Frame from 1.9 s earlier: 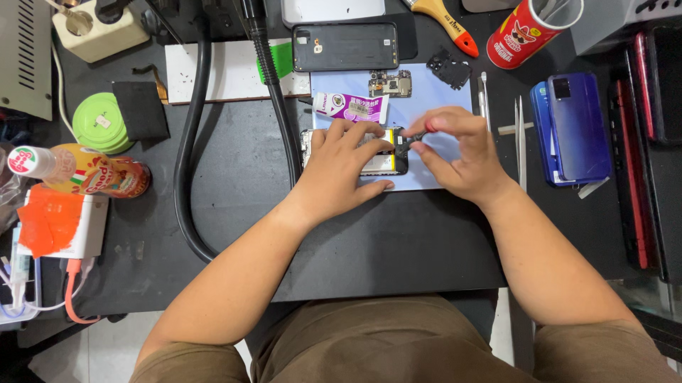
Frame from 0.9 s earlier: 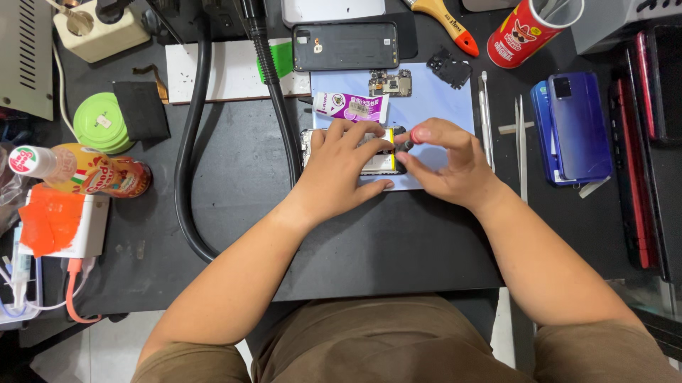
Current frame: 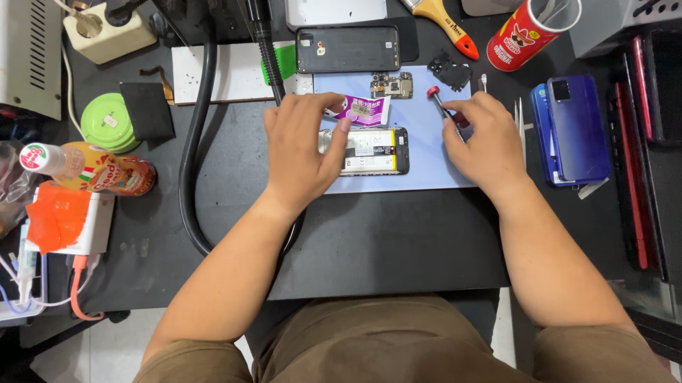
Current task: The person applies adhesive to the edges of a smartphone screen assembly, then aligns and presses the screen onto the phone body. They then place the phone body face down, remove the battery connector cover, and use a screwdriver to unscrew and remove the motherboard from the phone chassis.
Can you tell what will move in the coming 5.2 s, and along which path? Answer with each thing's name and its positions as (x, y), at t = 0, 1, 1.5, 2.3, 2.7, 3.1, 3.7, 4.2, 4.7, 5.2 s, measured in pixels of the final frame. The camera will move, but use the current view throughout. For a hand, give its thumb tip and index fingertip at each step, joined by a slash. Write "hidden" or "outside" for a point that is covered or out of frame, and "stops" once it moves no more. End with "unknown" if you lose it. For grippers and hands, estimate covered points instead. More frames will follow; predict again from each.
small black screwdriver with red cap: (445, 113) (465, 146) stops
open phone chassis with battery: (359, 152) (361, 165) (369, 149) (359, 156) (366, 168) (377, 174) stops
phone motherboard: (391, 85) (391, 85) (391, 85) (394, 93) (404, 84) (384, 96) (377, 99) (377, 107) (375, 110) (382, 108)
left hand: (347, 122)/(342, 101) (343, 127)/(340, 109) (342, 125)/(310, 85) (361, 159)/(350, 118) (368, 175)/(371, 121) (383, 176)/(389, 137) (383, 179)/(387, 151) (352, 116)/(344, 106) (357, 123)/(358, 112) (354, 136)/(363, 119)
right hand: (446, 123)/(445, 106) (381, 192)/(385, 130) (384, 184)/(394, 129) (406, 105)/(412, 75) (411, 92)/(413, 77) (395, 99)/(399, 78) (392, 102)/(397, 87) (397, 99)/(394, 88) (395, 101)/(394, 91) (401, 93)/(396, 89)

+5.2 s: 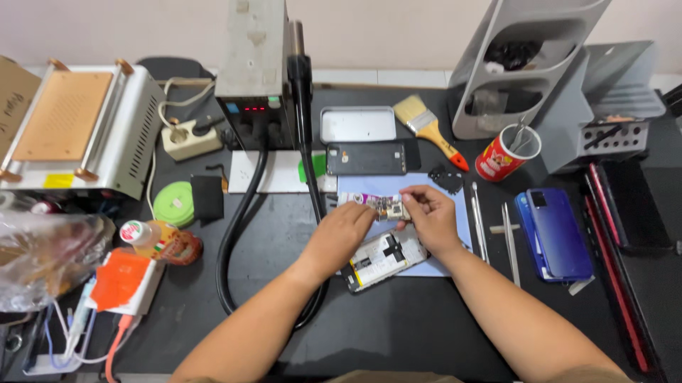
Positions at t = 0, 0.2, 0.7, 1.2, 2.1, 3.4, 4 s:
left hand: (366, 228)/(374, 216) (366, 228)/(374, 213) (370, 217)/(369, 212) (370, 215)/(368, 204) (374, 222)/(377, 206) stops
right hand: (404, 197)/(400, 194) (405, 197)/(400, 194) (403, 201)/(399, 196) (404, 201)/(402, 197) (390, 213)/(391, 205) stops

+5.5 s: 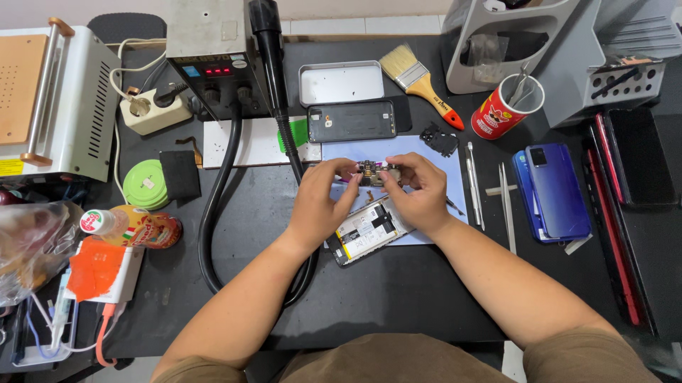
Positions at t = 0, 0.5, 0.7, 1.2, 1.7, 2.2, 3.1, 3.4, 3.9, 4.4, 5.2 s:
left hand: (359, 180)/(353, 166) (356, 180)/(357, 166) (360, 186)/(363, 172) (360, 187)/(362, 175) (359, 191)/(363, 178) (347, 173)/(344, 169) (360, 186)/(353, 151) (361, 192)/(359, 149) (356, 182)/(358, 149) (359, 184)/(361, 150) (350, 171)/(363, 186)
right hand: (383, 175)/(387, 161) (387, 180)/(387, 178) (385, 179)/(380, 174) (383, 178)/(379, 171) (384, 178)/(377, 167) (382, 176)/(379, 166) (381, 179)/(388, 158) (388, 176)/(395, 157) stops

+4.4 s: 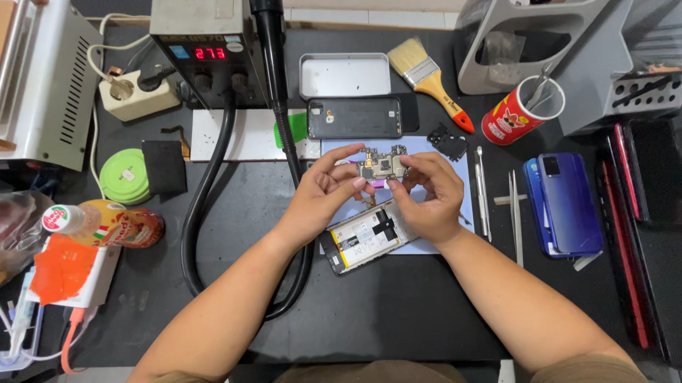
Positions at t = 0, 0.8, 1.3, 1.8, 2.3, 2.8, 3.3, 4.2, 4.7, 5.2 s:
left hand: (362, 184)/(365, 147) (352, 168)/(365, 185) (354, 172)/(361, 178) (353, 177)/(358, 157) (358, 175)/(358, 160) (361, 180)/(356, 146) (369, 190)/(358, 146) (372, 193)/(360, 149) stops
right hand: (393, 181)/(402, 158) (394, 175)/(402, 161) (386, 184)/(393, 163) (395, 174)/(395, 164) (379, 190)/(404, 149) stops

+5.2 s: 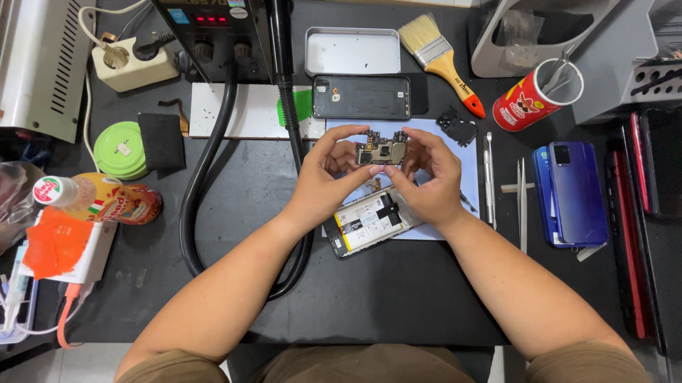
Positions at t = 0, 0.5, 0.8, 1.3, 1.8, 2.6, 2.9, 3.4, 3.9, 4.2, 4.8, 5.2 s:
phone motherboard: (382, 151) (380, 152) (385, 145) (382, 150) (383, 150) (382, 158) (385, 155) (383, 156) (383, 155) (388, 153) (398, 143) (398, 144)
left hand: (376, 174)/(368, 130) (376, 175)/(367, 129) (362, 155)/(373, 142) (359, 155)/(368, 152) (358, 155)/(368, 152) (357, 157)/(368, 159) (362, 159)/(372, 149) (370, 167)/(374, 151) (370, 167)/(373, 149) (367, 162)/(371, 139) (365, 163)/(363, 133) (363, 160)/(362, 134)
right hand: (386, 169)/(403, 130) (386, 170)/(397, 135) (388, 164)/(408, 129) (386, 170)/(408, 135) (385, 171)/(407, 135) (384, 176)/(411, 147) (388, 167)/(413, 145) (390, 165)/(402, 147) (391, 165)/(405, 145) (397, 161)/(409, 144) (408, 153)/(422, 137) (408, 153)/(421, 139)

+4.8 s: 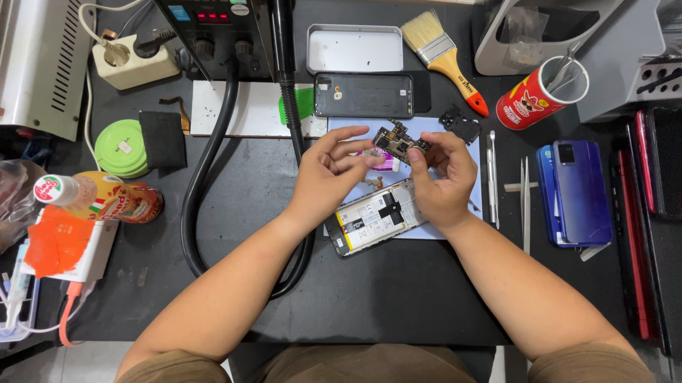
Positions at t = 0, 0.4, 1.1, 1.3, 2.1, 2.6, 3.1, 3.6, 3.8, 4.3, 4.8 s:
phone motherboard: (401, 143) (400, 143) (391, 151) (381, 154) (377, 150) (383, 142) stops
left hand: (367, 162)/(365, 132) (365, 159)/(364, 133) (375, 166)/(371, 147) (369, 155)/(370, 150) (378, 171)/(369, 130) (379, 171)/(369, 128) (378, 171)/(367, 131) (377, 170)/(368, 128) (377, 168)/(369, 122) (377, 170)/(369, 128) (378, 170)/(366, 132)
right hand: (411, 152)/(424, 137) (410, 152)/(423, 138) (401, 162)/(417, 147) (388, 174)/(397, 163) (384, 173)/(400, 136) (393, 163)/(408, 128) (395, 162)/(411, 149) (393, 163)/(402, 151) (391, 164)/(403, 154) (390, 164)/(403, 155) (394, 163)/(414, 133)

